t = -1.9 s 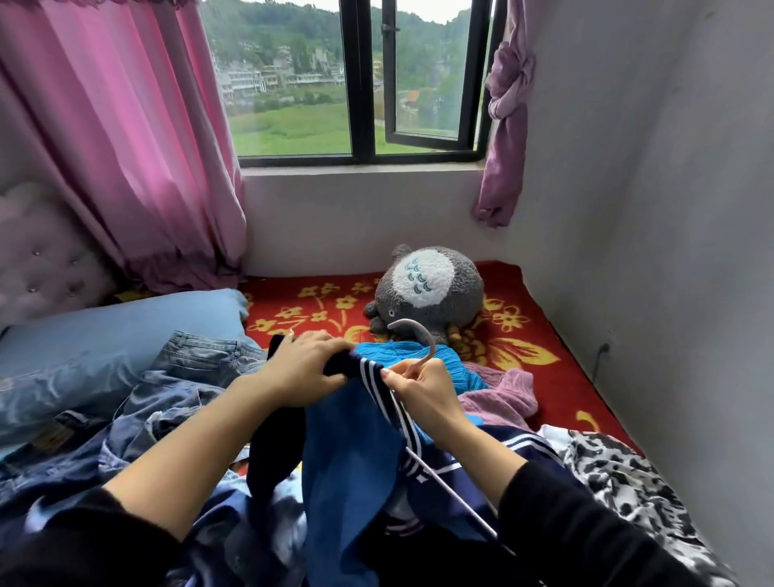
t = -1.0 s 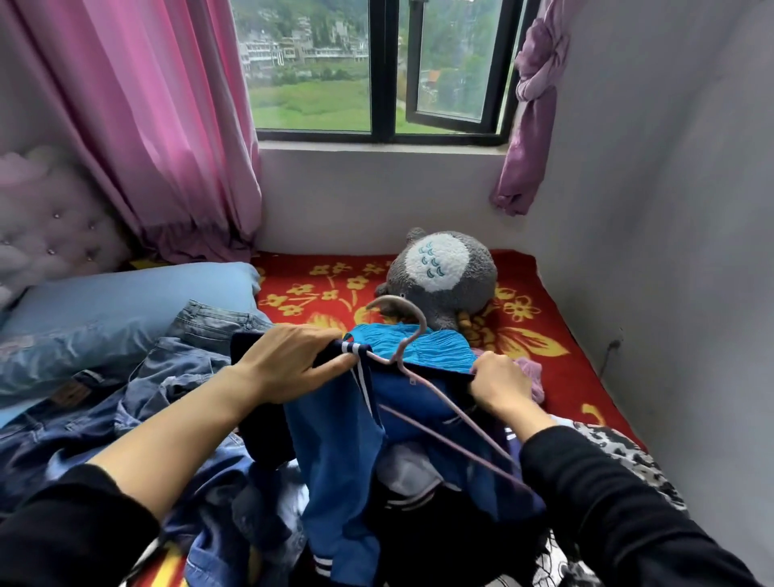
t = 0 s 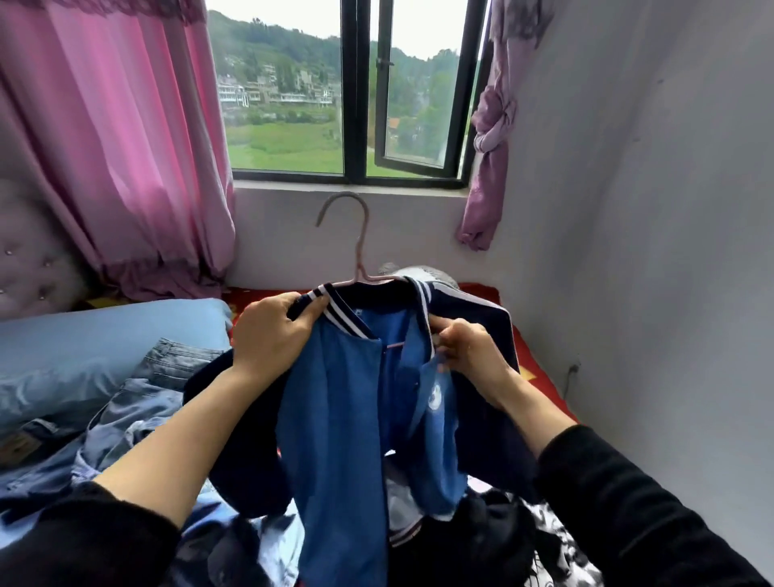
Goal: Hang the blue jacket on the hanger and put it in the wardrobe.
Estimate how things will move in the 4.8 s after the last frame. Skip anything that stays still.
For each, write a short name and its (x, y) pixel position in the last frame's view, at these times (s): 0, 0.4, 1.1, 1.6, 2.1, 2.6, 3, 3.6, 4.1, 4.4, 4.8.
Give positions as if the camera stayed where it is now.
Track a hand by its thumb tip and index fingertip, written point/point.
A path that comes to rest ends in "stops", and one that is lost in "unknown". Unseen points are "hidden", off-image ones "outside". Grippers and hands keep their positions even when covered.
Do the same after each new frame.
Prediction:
blue jacket with navy sleeves: (369, 418) (339, 373) outside hidden hidden hidden hidden hidden hidden hidden hidden
pink hanger: (363, 297) (322, 192) hidden hidden hidden hidden hidden hidden hidden hidden hidden
left hand: (325, 292)/(306, 320) (255, 177)/(237, 211) unknown
right hand: (430, 338)/(410, 330) (416, 200)/(429, 216) (61, 135)/(172, 214) unknown

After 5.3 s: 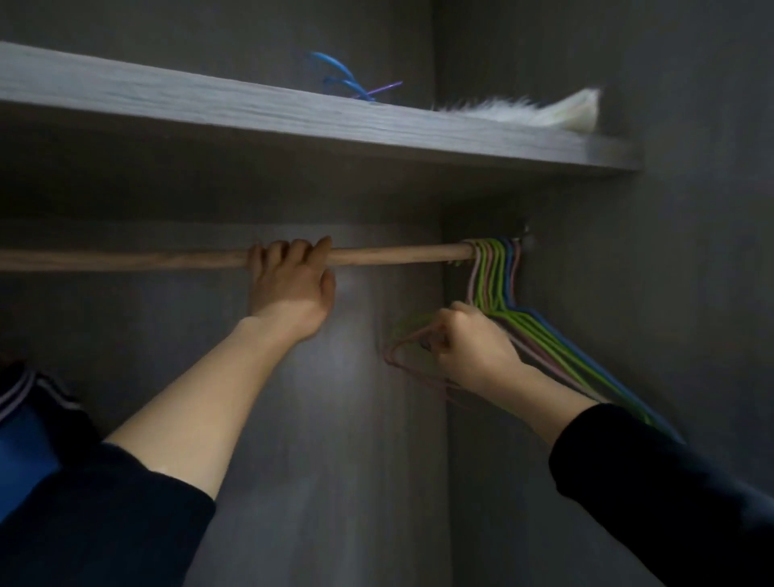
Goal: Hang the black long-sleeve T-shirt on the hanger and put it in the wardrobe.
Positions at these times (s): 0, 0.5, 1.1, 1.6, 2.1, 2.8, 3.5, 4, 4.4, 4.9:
pink hanger: (469, 303) (462, 335) (439, 364) outside hidden hidden hidden hidden hidden hidden
left hand: (329, 272)/(324, 241) (328, 267)/(322, 240) (333, 279)/(323, 228) (548, 511)/(531, 469) unknown
right hand: (430, 343)/(433, 331) (479, 330)/(481, 309) (429, 319)/(421, 328) (682, 585)/outside unknown

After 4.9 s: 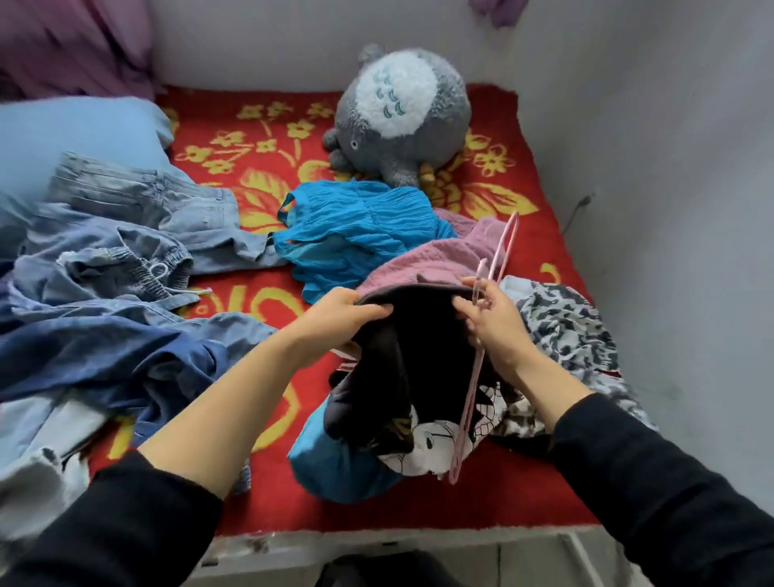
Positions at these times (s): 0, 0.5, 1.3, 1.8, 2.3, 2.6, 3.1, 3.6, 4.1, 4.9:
pink hanger: (481, 339) (530, 265) (725, 55) (580, 155) outside outside (506, 92) outside outside hidden
black and teal long-sleeve T-shirt: (405, 381) (438, 293) (441, 187) (418, 316) (414, 334) (413, 330) (433, 294) (465, 262) (452, 234) (253, 230)
left hand: (390, 311)/(390, 325) (502, 7)/(520, 13) outside (467, 13)/(454, 44) (478, 61)/(456, 94) (460, 48)/(447, 82) outside outside outside unknown
right hand: (453, 299)/(456, 286) (455, 245)/(472, 250) outside (628, 18)/(579, 40) outside outside (556, 78)/(563, 163) outside/(662, 1) outside unknown

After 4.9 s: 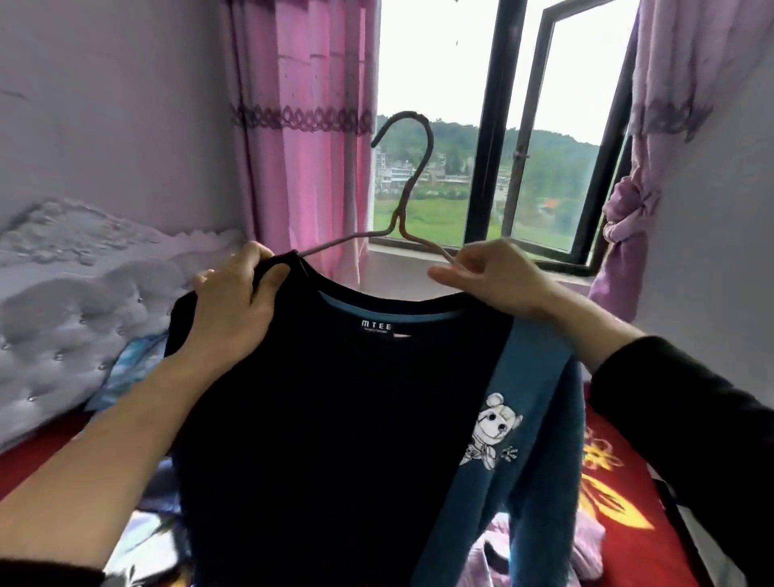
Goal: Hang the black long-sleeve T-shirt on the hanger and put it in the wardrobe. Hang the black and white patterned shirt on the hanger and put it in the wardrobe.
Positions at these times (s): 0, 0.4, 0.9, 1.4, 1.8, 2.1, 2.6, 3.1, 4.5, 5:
pink hanger: (397, 248) (208, 251) hidden hidden hidden hidden hidden hidden hidden hidden
black and teal long-sleeve T-shirt: (375, 436) (261, 491) outside hidden hidden hidden hidden hidden hidden hidden
left hand: (281, 258)/(277, 263) (22, 305)/(14, 314) unknown
right hand: (427, 266)/(468, 290) (291, 257)/(339, 286) unknown

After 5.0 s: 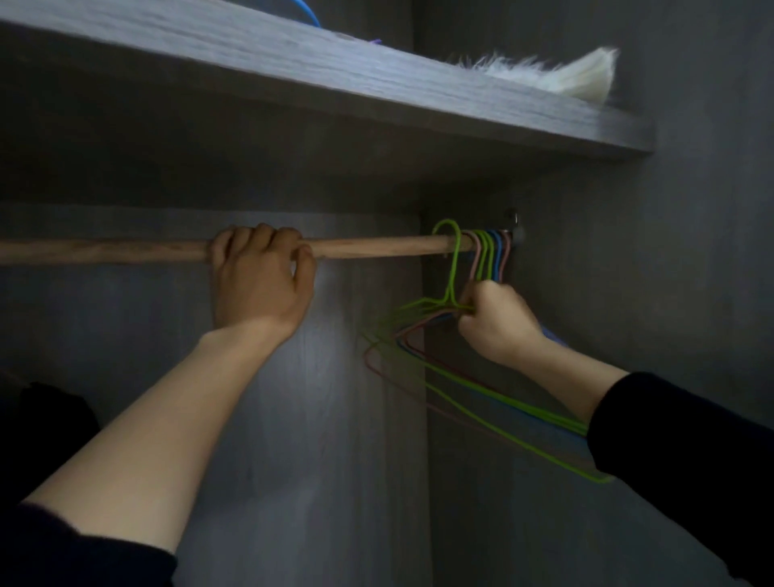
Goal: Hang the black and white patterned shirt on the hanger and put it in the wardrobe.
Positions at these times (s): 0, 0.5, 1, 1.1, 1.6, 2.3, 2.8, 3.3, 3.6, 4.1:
green hanger: (457, 339) (441, 401) outside outside hidden hidden hidden hidden hidden hidden
left hand: (298, 248)/(290, 253) (300, 254)/(293, 244) (581, 445)/(575, 406) (769, 535)/(760, 489) unknown
right hand: (467, 314)/(466, 312) (415, 332)/(408, 350) outside outside unknown

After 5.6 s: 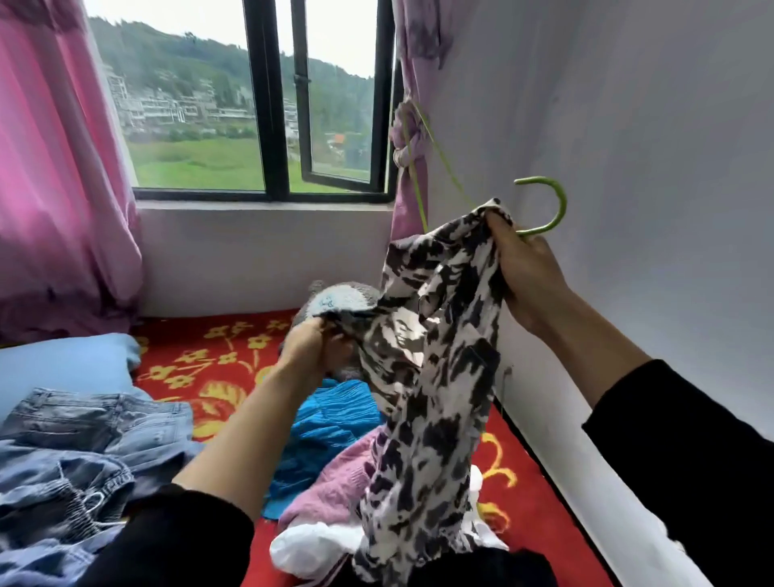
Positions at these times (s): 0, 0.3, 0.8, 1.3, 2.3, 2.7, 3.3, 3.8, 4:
green hanger: (472, 212) (518, 265) (510, 377) (484, 429) (402, 449) (406, 453) (365, 428) (367, 427) (354, 409)
black and white patterned shirt: (429, 381) (418, 373) (398, 451) (354, 486) (358, 512) (355, 510) (353, 492) (356, 485) (357, 476)
left hand: (332, 323)/(350, 320) (285, 224)/(304, 222) (340, 341)/(332, 349) (339, 343)/(325, 364) (354, 394)/(354, 396) (356, 375)/(370, 380) (308, 376)/(323, 380) (308, 372)/(313, 381) (298, 360)/(306, 370)
right hand: (482, 208)/(465, 227) (512, 243)/(499, 269) (475, 351)/(477, 364) (485, 390)/(485, 406) (395, 406)/(377, 404) (350, 427)/(355, 436) (348, 453)/(359, 424) (422, 404)/(420, 411) (441, 399)/(427, 393)

